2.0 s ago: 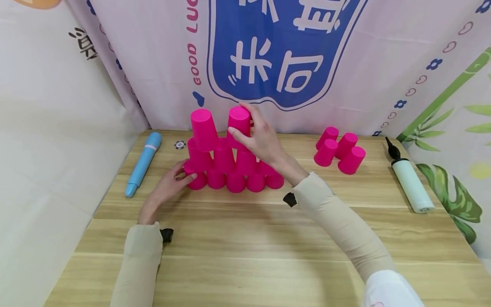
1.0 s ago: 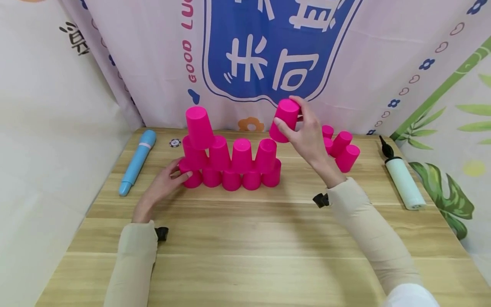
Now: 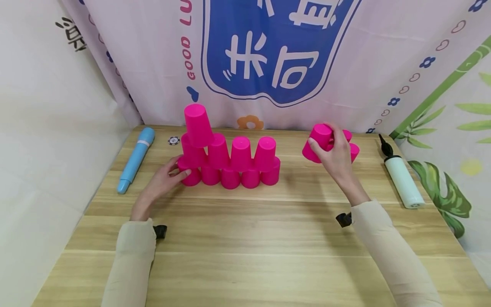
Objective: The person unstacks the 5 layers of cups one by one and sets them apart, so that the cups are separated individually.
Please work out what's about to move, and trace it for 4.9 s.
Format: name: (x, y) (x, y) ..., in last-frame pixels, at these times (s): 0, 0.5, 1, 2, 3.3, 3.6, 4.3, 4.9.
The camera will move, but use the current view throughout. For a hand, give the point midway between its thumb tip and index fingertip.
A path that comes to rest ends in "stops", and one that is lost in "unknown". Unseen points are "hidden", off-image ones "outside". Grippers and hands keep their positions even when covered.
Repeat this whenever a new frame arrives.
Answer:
pink plastic cup: (317, 142) (327, 153) (332, 160) (332, 164) stops
pink plastic cup: (198, 125) (198, 125) (198, 125) (198, 125) (198, 125) (199, 124) (222, 120) (256, 119)
right hand: (311, 132) (320, 145) (326, 152) (330, 150) (186, 114) (186, 117) (211, 113) (246, 111)

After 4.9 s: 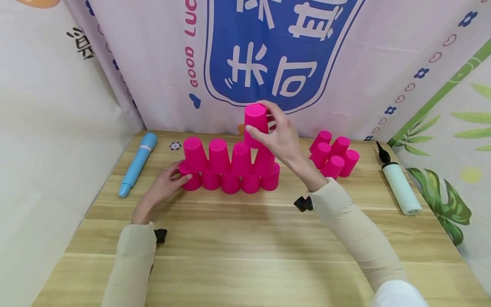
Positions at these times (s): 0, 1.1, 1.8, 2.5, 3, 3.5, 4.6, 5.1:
pink plastic cup: (256, 125) (315, 134) (348, 151) (362, 164) (358, 170) (356, 174) stops
right hand: (246, 117) (308, 123) (343, 140) (358, 154) (355, 161) (353, 165) (280, 143) (258, 151)

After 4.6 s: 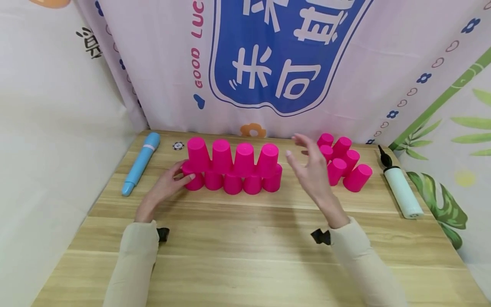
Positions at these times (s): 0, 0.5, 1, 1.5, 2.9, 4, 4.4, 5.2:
pink plastic cup: (267, 160) (267, 159) (272, 159) (294, 162) (333, 179) (346, 187) stops
right hand: (284, 144) (262, 151) (265, 153) (288, 154) (328, 171) (343, 179) (347, 168) (241, 151)

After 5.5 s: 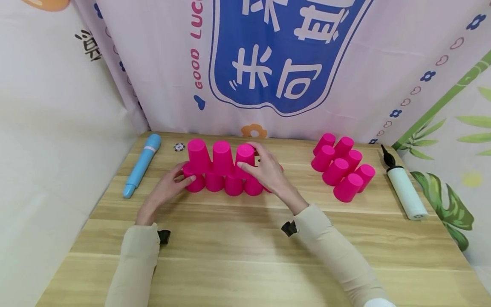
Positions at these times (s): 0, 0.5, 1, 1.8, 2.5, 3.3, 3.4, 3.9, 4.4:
pink plastic cup: (245, 160) (253, 156) (277, 147) (311, 163) (316, 171) (320, 171) stops
right hand: (236, 153) (244, 149) (270, 139) (305, 154) (313, 163) (284, 149) (263, 148) (215, 150) (217, 151)

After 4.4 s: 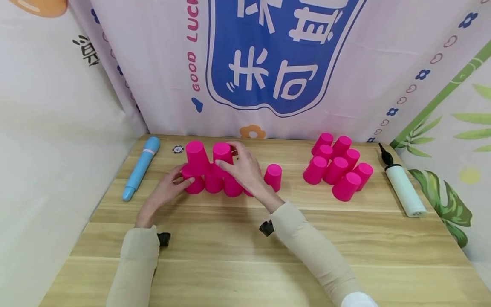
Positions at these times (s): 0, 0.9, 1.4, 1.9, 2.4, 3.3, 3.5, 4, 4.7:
pink plastic cup: (223, 159) (268, 156) (286, 158) (301, 165) (316, 174) (323, 185) stops
right hand: (215, 152) (261, 148) (278, 150) (295, 156) (313, 166) (320, 179) (321, 179) (279, 151) (190, 146)

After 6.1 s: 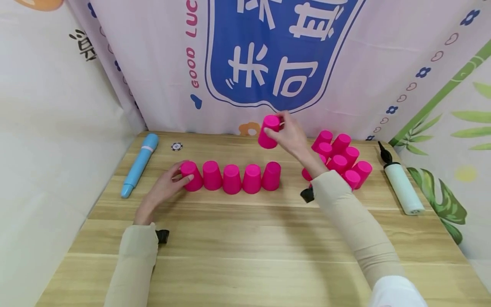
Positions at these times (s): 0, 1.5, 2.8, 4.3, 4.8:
pink plastic cup: (269, 131) (303, 146) stops
pink plastic cup: (272, 176) (272, 176) (272, 176) (315, 194) (342, 200)
right hand: (263, 124) (300, 141) (264, 160) (306, 187) (335, 190)

